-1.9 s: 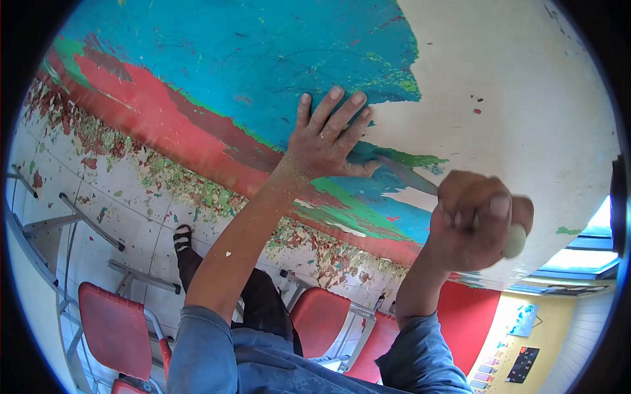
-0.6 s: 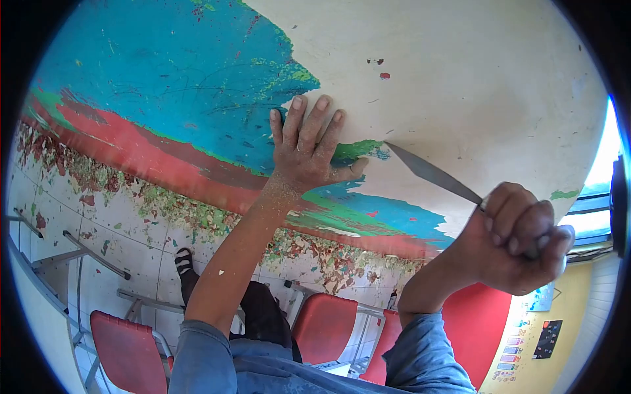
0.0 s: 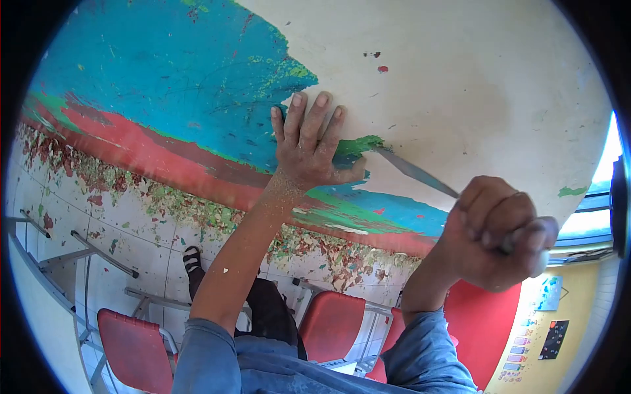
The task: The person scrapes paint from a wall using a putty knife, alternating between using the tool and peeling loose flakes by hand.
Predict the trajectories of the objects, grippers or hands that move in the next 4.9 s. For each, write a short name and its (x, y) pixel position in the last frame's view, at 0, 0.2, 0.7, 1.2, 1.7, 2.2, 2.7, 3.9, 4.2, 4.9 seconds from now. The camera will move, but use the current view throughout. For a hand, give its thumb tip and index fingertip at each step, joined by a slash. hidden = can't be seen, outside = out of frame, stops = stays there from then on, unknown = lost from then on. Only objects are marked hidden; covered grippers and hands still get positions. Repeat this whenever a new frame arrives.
wide metal putty knife with pale handle: (434, 182) (445, 186) (442, 187) (446, 187) (393, 218) (317, 235) (327, 209) (344, 196) (345, 196) (350, 195)
left hand: (362, 158)/(340, 109) (357, 159)/(338, 108) (350, 154)/(340, 109) (344, 152)/(337, 109) (319, 191)/(308, 151) (309, 217)/(305, 208) (306, 190)/(321, 166) (340, 183)/(347, 184) stops
right hand: (543, 237)/(517, 239) (557, 267)/(519, 273) (551, 253)/(518, 264) (543, 259)/(536, 256) (463, 235)/(455, 235) (351, 265)/(350, 254) (324, 247)/(316, 228) (323, 225)/(323, 207) (327, 230)/(323, 211) (334, 227)/(326, 209)

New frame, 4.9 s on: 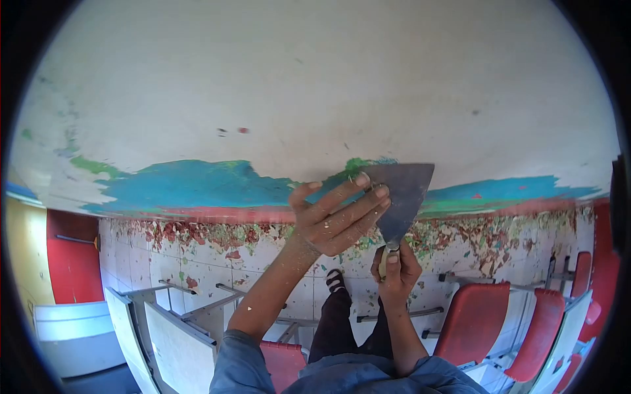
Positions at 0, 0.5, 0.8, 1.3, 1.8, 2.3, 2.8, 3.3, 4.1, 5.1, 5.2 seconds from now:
wide metal putty knife with pale handle: (398, 214) (389, 229) (392, 229) (360, 229) (350, 224) (365, 220) (365, 222) (362, 225) (363, 226) (361, 226) (367, 221)
left hand: (376, 208)/(379, 212) (367, 229)/(376, 215) (372, 242)/(383, 226) (332, 232)/(345, 226) (335, 226)/(341, 224) (354, 220)/(359, 223) (351, 220)/(356, 223) (353, 221)/(356, 224) (356, 220)/(361, 222) (352, 223)/(356, 225) (355, 217)/(361, 220)
right hand: (394, 252)/(388, 231) (390, 270)/(384, 253) (392, 267)/(388, 248) (343, 267)/(360, 245) (331, 256)/(349, 239) (340, 252)/(360, 236) (342, 255)/(361, 238) (338, 256)/(357, 239) (340, 255)/(359, 240) (344, 254)/(361, 240) (348, 254)/(366, 238)

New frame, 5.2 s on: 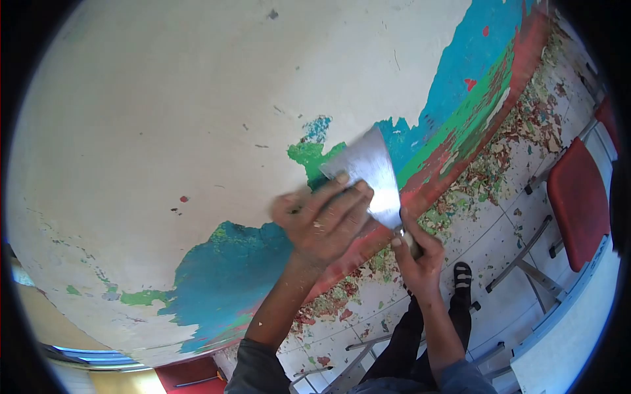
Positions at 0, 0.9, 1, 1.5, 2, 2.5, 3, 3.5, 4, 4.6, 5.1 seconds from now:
wide metal putty knife with pale handle: (382, 195) (374, 203) (375, 203) (373, 203) (376, 212) (371, 209) (370, 205) (373, 213) (361, 199) (361, 198) (366, 192)
left hand: (363, 200)/(367, 198) (355, 209)/(357, 213) (357, 207)/(360, 211) (352, 212)/(354, 218) (359, 224)/(361, 224) (351, 219)/(355, 222) (351, 217)/(354, 221) (355, 223)/(357, 224) (342, 207)/(344, 208) (339, 206)/(342, 204) (345, 191)/(350, 204)
right hand: (396, 239)/(401, 211) (390, 245)/(393, 219) (393, 244)/(396, 217) (391, 249)/(394, 222) (394, 253)/(397, 228) (387, 250)/(392, 226) (389, 249)/(393, 225) (389, 255)/(395, 230) (380, 244)/(386, 216) (380, 251)/(386, 222) (380, 245)/(388, 214)

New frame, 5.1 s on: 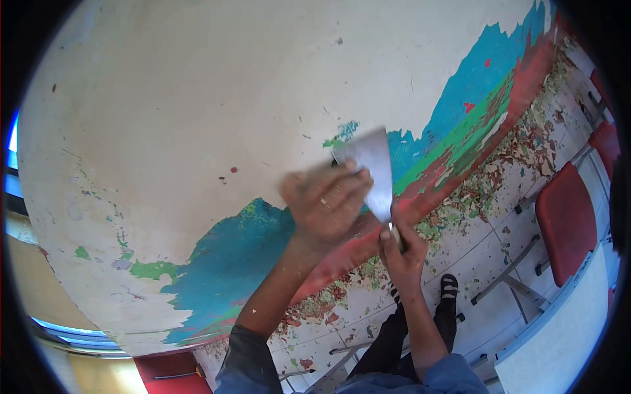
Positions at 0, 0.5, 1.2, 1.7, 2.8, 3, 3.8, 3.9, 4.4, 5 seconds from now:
wide metal putty knife with pale handle: (377, 187) (374, 186) (375, 187) (380, 200) (380, 202) (379, 200) (379, 197) (377, 182) (377, 179) (378, 195)
left hand: (361, 183)/(366, 193) (357, 189)/(363, 194) (362, 187)/(364, 198) (366, 193)/(368, 198) (369, 200)/(371, 198) (366, 194)/(368, 195) (361, 183)/(365, 188) (360, 175)/(364, 183) (359, 174)/(364, 181) (358, 183)/(363, 190)

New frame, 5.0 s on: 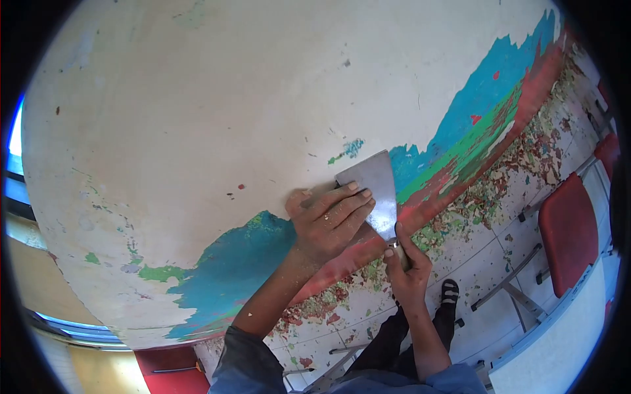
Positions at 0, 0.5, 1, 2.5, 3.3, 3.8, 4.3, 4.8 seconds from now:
wide metal putty knife with pale handle: (381, 209) (379, 209) (384, 205) (396, 188) (392, 183) (391, 185) (324, 208) (319, 209)
left hand: (361, 198)/(366, 206) (361, 199)/(362, 205) (370, 195)/(373, 205) (381, 178)/(385, 181) (373, 170)/(382, 178) (372, 182)/(373, 186) (297, 208)/(299, 215) (282, 211)/(278, 209)
right hand: (388, 251)/(396, 226) (386, 252)/(394, 227) (387, 248)/(396, 222) (400, 234)/(409, 208) (399, 235)/(409, 205) (402, 233)/(413, 201) (353, 259)/(357, 226) (350, 259)/(360, 222)

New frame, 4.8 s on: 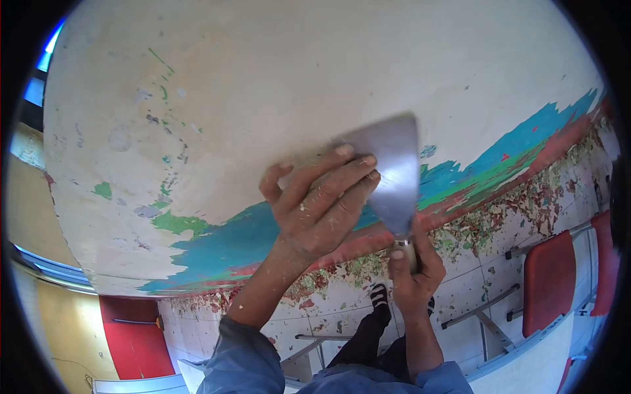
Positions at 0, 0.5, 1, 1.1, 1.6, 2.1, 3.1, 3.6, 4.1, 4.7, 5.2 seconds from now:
wide metal putty knife with pale handle: (392, 195) (493, 280) (515, 307) (516, 307) (515, 315) (503, 319) (394, 321) (479, 261) (404, 153) (402, 193) (454, 170)
left hand: (365, 188)/(365, 185) (441, 229)/(458, 203) (411, 261)/(425, 236) (409, 261)/(430, 245) (410, 260)/(414, 250) (389, 271)/(380, 271) (364, 297)/(371, 287) (437, 278)/(435, 262) (358, 177)/(358, 156) (351, 183)/(365, 158) (369, 181)/(383, 160)
right hand: (399, 248)/(416, 216) (483, 306)/(493, 291) (506, 336)/(517, 317) (506, 339)/(516, 320) (505, 351)/(517, 327) (497, 353)/(509, 327) (417, 359)/(419, 335) (551, 221)/(548, 212) (504, 206)/(511, 178) (453, 200)/(461, 191) (527, 196)/(543, 177)

